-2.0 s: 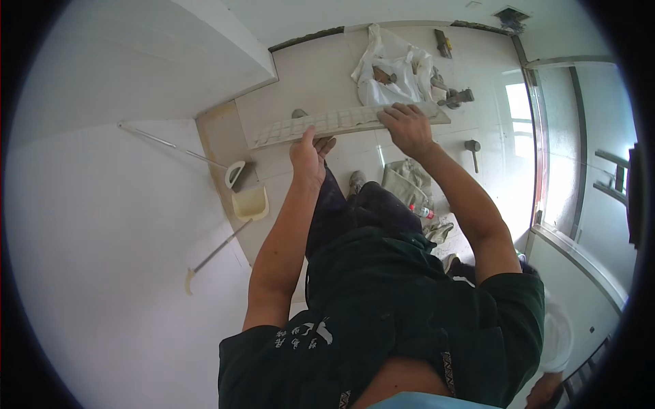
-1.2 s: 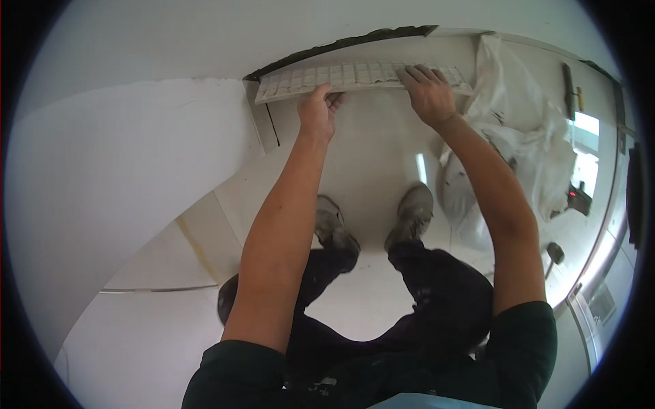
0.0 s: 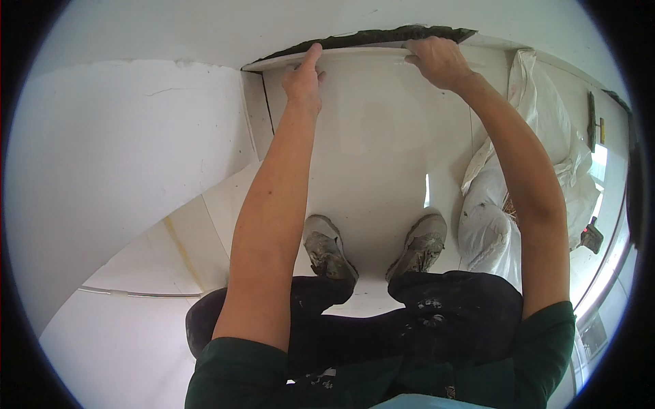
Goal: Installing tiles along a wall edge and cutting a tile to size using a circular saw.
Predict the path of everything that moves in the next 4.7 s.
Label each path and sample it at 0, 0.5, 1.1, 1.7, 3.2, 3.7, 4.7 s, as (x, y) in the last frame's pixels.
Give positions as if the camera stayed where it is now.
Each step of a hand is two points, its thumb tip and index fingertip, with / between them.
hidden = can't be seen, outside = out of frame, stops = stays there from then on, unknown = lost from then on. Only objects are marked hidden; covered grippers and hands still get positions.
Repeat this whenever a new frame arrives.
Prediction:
long beige tile strip: (358, 53) (356, 54) (364, 53) (252, 71) (362, 54) (363, 57) (359, 49)
left hand: (318, 49)/(308, 57) (315, 50)/(288, 68) (287, 55)/(255, 68) (274, 64)/(248, 83) (286, 52)/(297, 57) (294, 56)/(301, 71) (279, 59)/(275, 64)
right hand: (410, 57)/(412, 50) (484, 59)/(502, 60) (470, 52)/(465, 48) (466, 50)/(476, 46) (473, 58)/(467, 54) (469, 54)/(467, 54) (465, 50)/(468, 47)

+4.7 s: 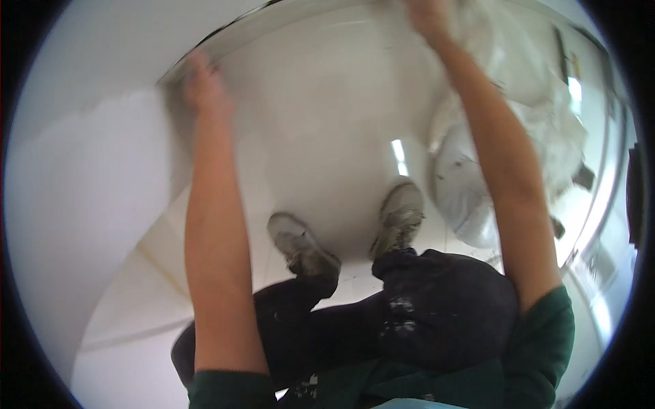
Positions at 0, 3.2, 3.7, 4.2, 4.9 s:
long beige tile strip: (281, 14) (185, 80) (186, 77) (301, 32) (293, 27)
left hand: (196, 52)/(199, 58) (248, 36)/(233, 25) (244, 34)/(235, 27) (248, 37)/(236, 31) (233, 52)/(228, 43)

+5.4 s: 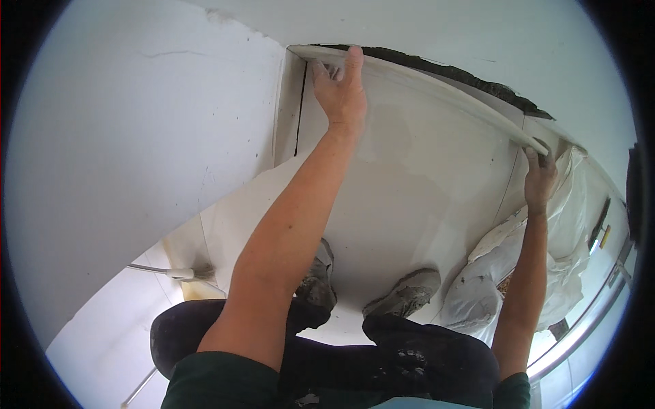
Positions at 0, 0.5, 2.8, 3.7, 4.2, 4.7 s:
long beige tile strip: (430, 87) (434, 91) (341, 52) (359, 77) (379, 95) (419, 133)
left hand: (354, 50)/(320, 54) (363, 50)/(325, 62) (355, 42)/(344, 34) (396, 62)/(369, 52) (384, 87)/(387, 83) (377, 126)/(380, 129)

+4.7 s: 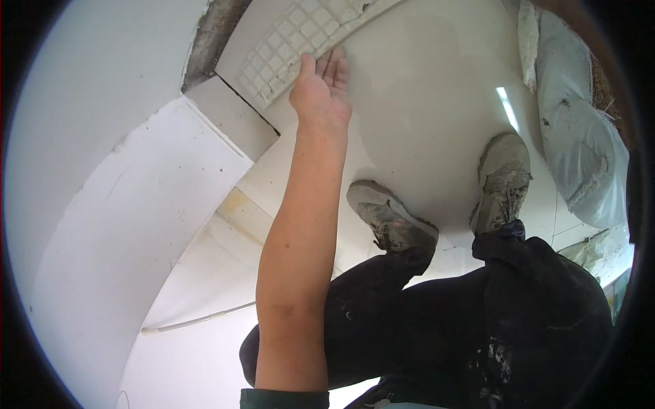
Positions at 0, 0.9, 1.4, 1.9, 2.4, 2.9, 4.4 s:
long beige tile strip: (322, 20) (323, 14) (333, 26) (353, 10) outside outside outside
left hand: (299, 55)/(313, 51) (181, 78)/(187, 66) (339, 57)/(284, 16) (341, 55)/(299, 15) (324, 55)/(284, 19) outside outside

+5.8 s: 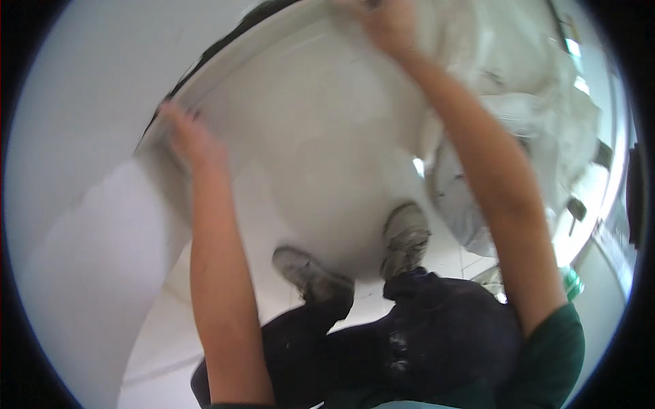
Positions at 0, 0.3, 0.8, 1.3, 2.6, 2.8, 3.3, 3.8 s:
long beige tile strip: (241, 51) (261, 40) (264, 37) (251, 36) stops
rubber mallet with wooden handle: (576, 213) (576, 213) (576, 213) (576, 213) (576, 213) (575, 213) (560, 227) (576, 162)
left hand: (163, 113)/(168, 111) (165, 100)/(180, 112) (158, 103)/(172, 112) (455, 94)/(450, 53) (459, 105)/(462, 64) (451, 105)/(470, 64) (474, 115)/(478, 73) (516, 211)/(509, 148)
right hand: (334, 4)/(357, 4) outside outside outside (567, 211)/(575, 218) (570, 216)/(567, 212) (558, 233)/(554, 240) (594, 182)/(579, 147)

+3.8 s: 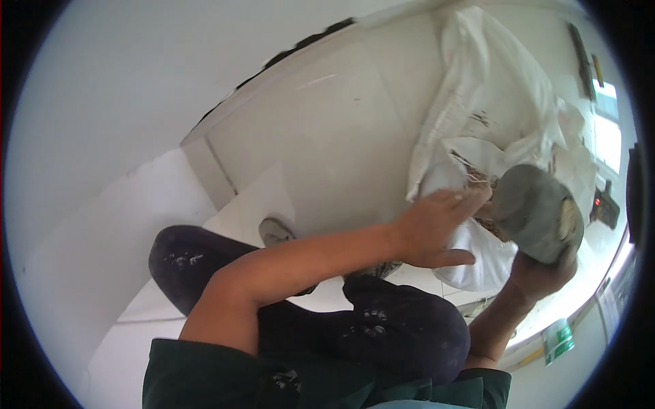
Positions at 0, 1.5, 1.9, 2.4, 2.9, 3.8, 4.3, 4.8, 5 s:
long beige tile strip: (268, 78) (249, 93) (247, 101) (247, 105) (261, 109) (226, 130) (221, 138) (222, 144) (228, 146)
rubber mallet with wooden handle: (532, 212) (448, 73) (427, 77) (452, 80) (441, 105) (434, 117) (420, 128) (442, 172) (448, 179)
left hand: (473, 245)/(479, 186) (290, 55)/(282, 58) (288, 64)/(279, 76) (289, 66)/(281, 66) (304, 81)/(291, 75) (310, 88)/(286, 83) (312, 102)/(286, 98) (324, 99)/(299, 90) (319, 103)/(296, 93)
right hand: (569, 237)/(567, 198) (451, 82)/(443, 82) (439, 84)/(432, 84) (458, 89)/(450, 85) (455, 114)/(447, 109) (449, 124)/(440, 116) (441, 137)/(434, 127) (469, 152)/(456, 151) (466, 155)/(454, 149)

